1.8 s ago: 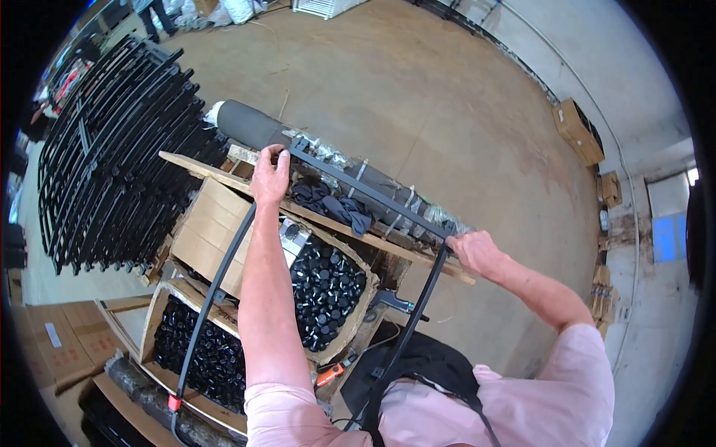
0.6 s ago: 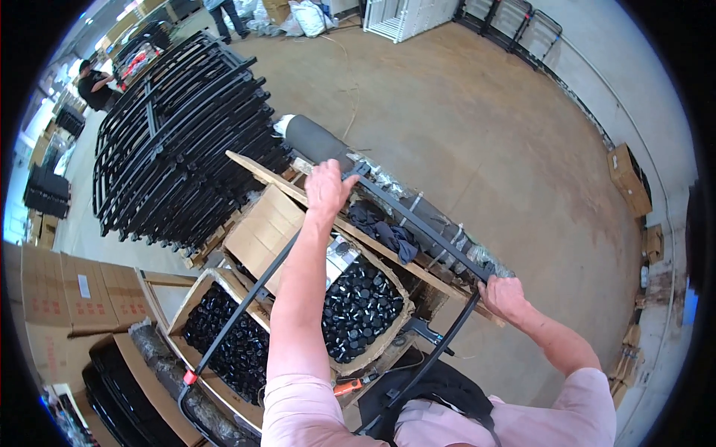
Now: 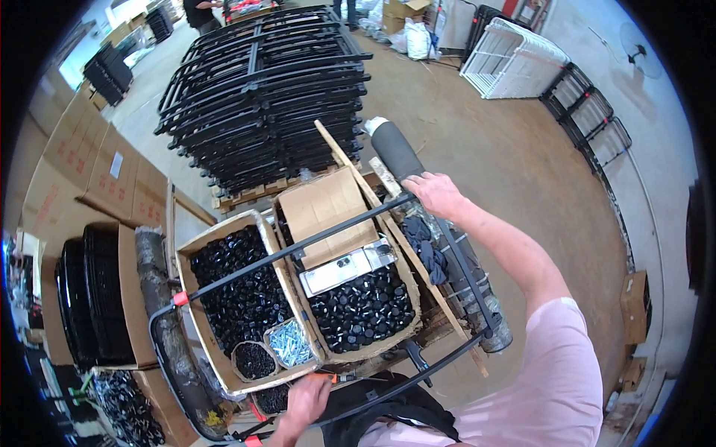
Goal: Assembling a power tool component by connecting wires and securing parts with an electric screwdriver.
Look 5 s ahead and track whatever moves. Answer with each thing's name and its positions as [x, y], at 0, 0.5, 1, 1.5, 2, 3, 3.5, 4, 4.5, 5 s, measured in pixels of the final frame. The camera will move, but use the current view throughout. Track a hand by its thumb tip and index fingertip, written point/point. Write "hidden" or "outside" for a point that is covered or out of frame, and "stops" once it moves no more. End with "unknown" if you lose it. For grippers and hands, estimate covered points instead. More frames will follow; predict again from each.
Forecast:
black tubular metal frame with red clips: [296, 247] [287, 249] [280, 248] [285, 244] [284, 243] [291, 228] [283, 252] stops
black power cord with colored wire ends: hidden hidden hidden hidden hidden hidden hidden [115, 412] [89, 423] [104, 438]
left hand: [330, 385]/[328, 384] [334, 412]/[331, 413] [337, 402]/[332, 404] [337, 398]/[332, 398] [336, 398]/[331, 398] [124, 436]/[127, 437] [111, 418]/[118, 423] [120, 416]/[124, 419] [87, 424]/[85, 418] outside
right hand: [426, 192]/[423, 190] [417, 189]/[419, 189] [418, 187]/[423, 175] [428, 192]/[431, 179] [416, 179]/[422, 174] [411, 179]/[423, 182] [357, 320]/[369, 312] [295, 376]/[304, 363] [332, 383]/[340, 372] [176, 429]/[181, 415]

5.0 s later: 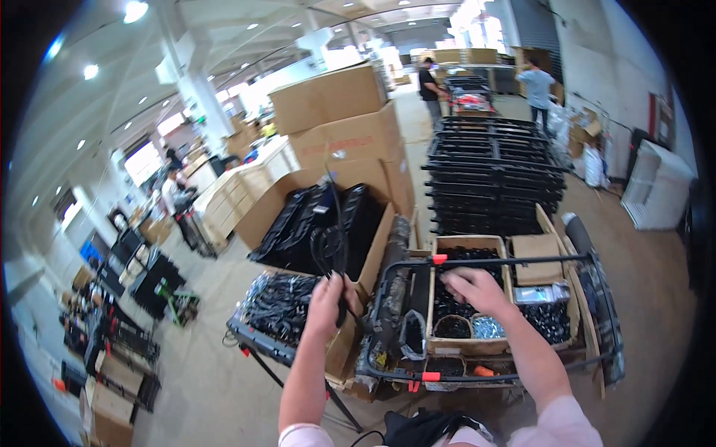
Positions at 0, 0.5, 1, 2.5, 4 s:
black power cord with colored wire ends: [336, 263] [465, 333] [481, 391] [480, 422] [394, 407]
left hand: [336, 276]/[347, 288] [455, 351]/[453, 369] [467, 406]/[466, 414] [453, 397]/[471, 397] [391, 387]/[395, 391]
right hand: [450, 281]/[445, 287] [501, 240]/[492, 250] [549, 270]/[542, 281] [483, 419]/[498, 430] [398, 413]/[400, 419]

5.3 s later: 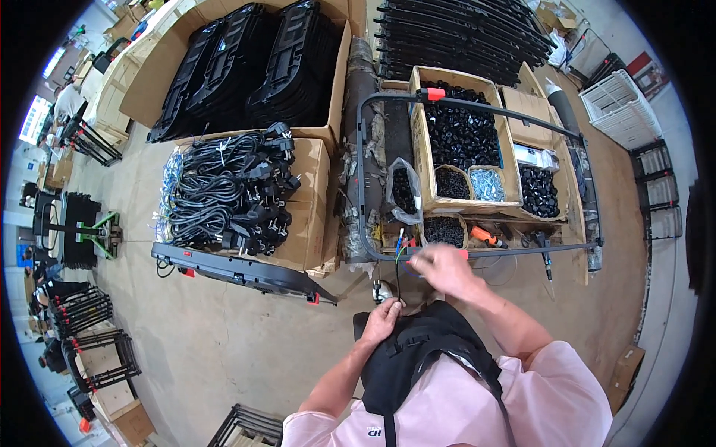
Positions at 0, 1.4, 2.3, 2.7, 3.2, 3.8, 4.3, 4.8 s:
black power cord with colored wire ends: [398, 291] [391, 247] [388, 243] [388, 242] [389, 241] [389, 239] [391, 238] [395, 236]
left hand: [399, 306]/[402, 307] [391, 269]/[394, 272] [395, 268]/[398, 271] [400, 268]/[404, 273] [401, 268]/[405, 271] [403, 265]/[407, 271] stops
right hand: [412, 267]/[417, 264] [396, 176]/[393, 181] [372, 211]/[383, 216] [373, 210]/[383, 215] [407, 205]/[411, 205] [407, 211]/[409, 211] [408, 196]/[406, 193] [410, 193]/[409, 194]

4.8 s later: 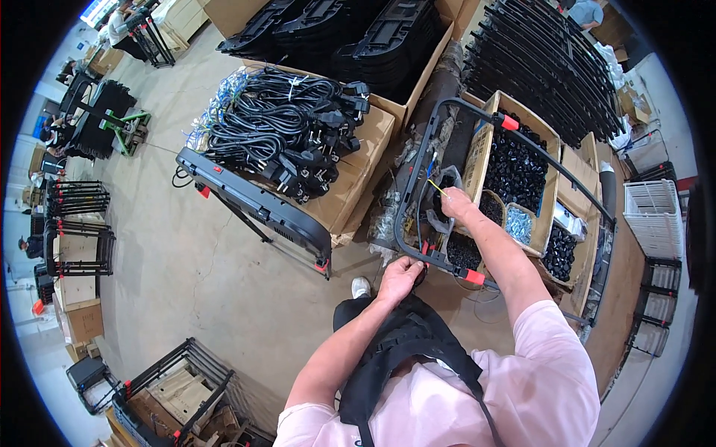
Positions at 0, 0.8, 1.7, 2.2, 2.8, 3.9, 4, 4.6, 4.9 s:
black power cord with colored wire ends: [420, 235] [419, 236] [420, 233] [422, 240] [419, 241] [406, 268] [405, 267] [410, 263] [415, 258]
red-handled pliers: [427, 247] [427, 247] [427, 247] [427, 247] [427, 247] hidden hidden hidden [420, 262]
left hand: [421, 263]/[421, 270] [420, 266]/[420, 271] [417, 259]/[418, 263] [415, 259]/[413, 264] [411, 262]/[410, 270] [402, 275]/[405, 273] [402, 274]/[405, 274] [402, 273]/[402, 274] [399, 275]/[399, 271]
right hand: [446, 202]/[444, 202] [437, 209]/[440, 206] [473, 237]/[470, 232] [430, 281]/[424, 279] [416, 266]/[408, 262] [415, 274]/[415, 265] [414, 275]/[411, 267] [411, 280]/[412, 271] [412, 274]/[430, 260]

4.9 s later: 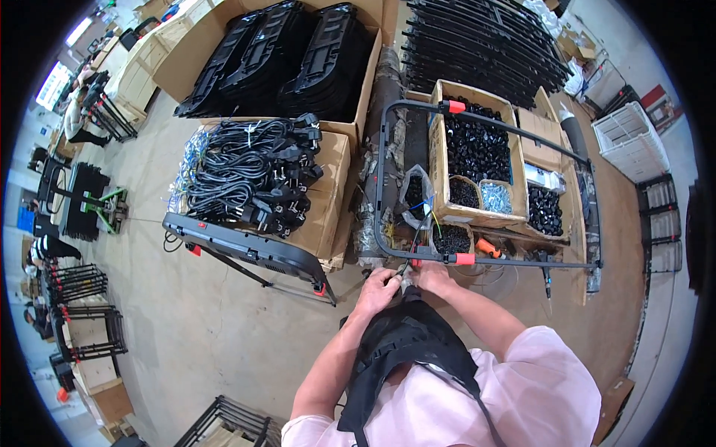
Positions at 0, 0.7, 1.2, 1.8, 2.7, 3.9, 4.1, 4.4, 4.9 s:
black power cord with colored wire ends: [407, 259] [405, 262] [400, 256] [401, 252] [404, 248] [407, 245] [408, 245] [405, 244] [406, 252]
red-handled pliers: [415, 263] [423, 291] [412, 287] [412, 294] [411, 278] [411, 283] [404, 283] [400, 282] [435, 287]
left hand: [397, 279]/[396, 276] [402, 274]/[407, 274] [398, 271]/[403, 274] [398, 262]/[401, 267] [414, 233]/[401, 233] [412, 230]/[398, 232] [410, 229]/[396, 232] [408, 230]/[393, 234] [405, 231]/[391, 237]
right hand: [410, 275]/[424, 258] [422, 301]/[430, 292] [423, 304]/[429, 276] [417, 311]/[431, 274] [397, 301]/[411, 272] [401, 310]/[408, 270] [400, 303]/[406, 272] [400, 306]/[405, 274] [427, 297]/[428, 293]

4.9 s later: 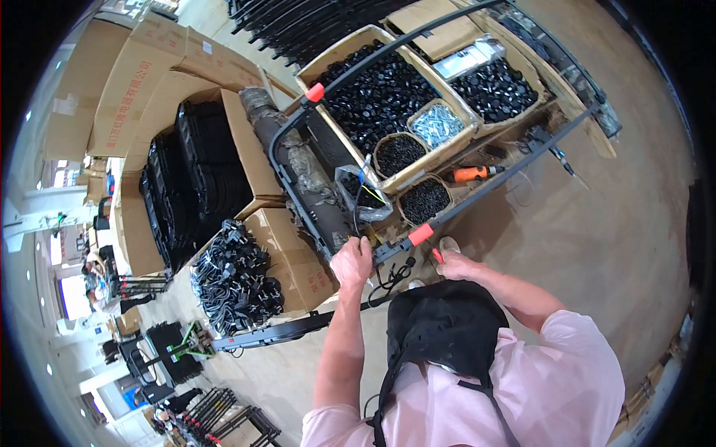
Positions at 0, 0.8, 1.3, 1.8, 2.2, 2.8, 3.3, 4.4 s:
black power cord with colored wire ends: [369, 263] [360, 193] stops
red-handled pliers: [436, 255] [408, 232] [398, 243] stops
black vented plastic cover: [192, 160] [192, 160] [154, 162] [290, 190] [325, 199] [309, 193] stops
orange electric screwdriver: [472, 173] [472, 173] [472, 173] [472, 173] [472, 173] [472, 173] [472, 173] [506, 186]
left hand: [363, 239]/[358, 251] [217, 202]/[200, 200] [173, 196]/[171, 202] [327, 258]/[314, 245] [357, 261]/[331, 255] [404, 207]/[405, 199] [423, 220]/[435, 213] [418, 186]/[426, 189]
right hand: [436, 269]/[438, 261] [415, 242]/[416, 245] [430, 267]/[429, 258] [317, 205]/[326, 199] [351, 212]/[353, 202] [458, 168]/[452, 173] [486, 220]/[483, 227] [496, 186]/[491, 181]

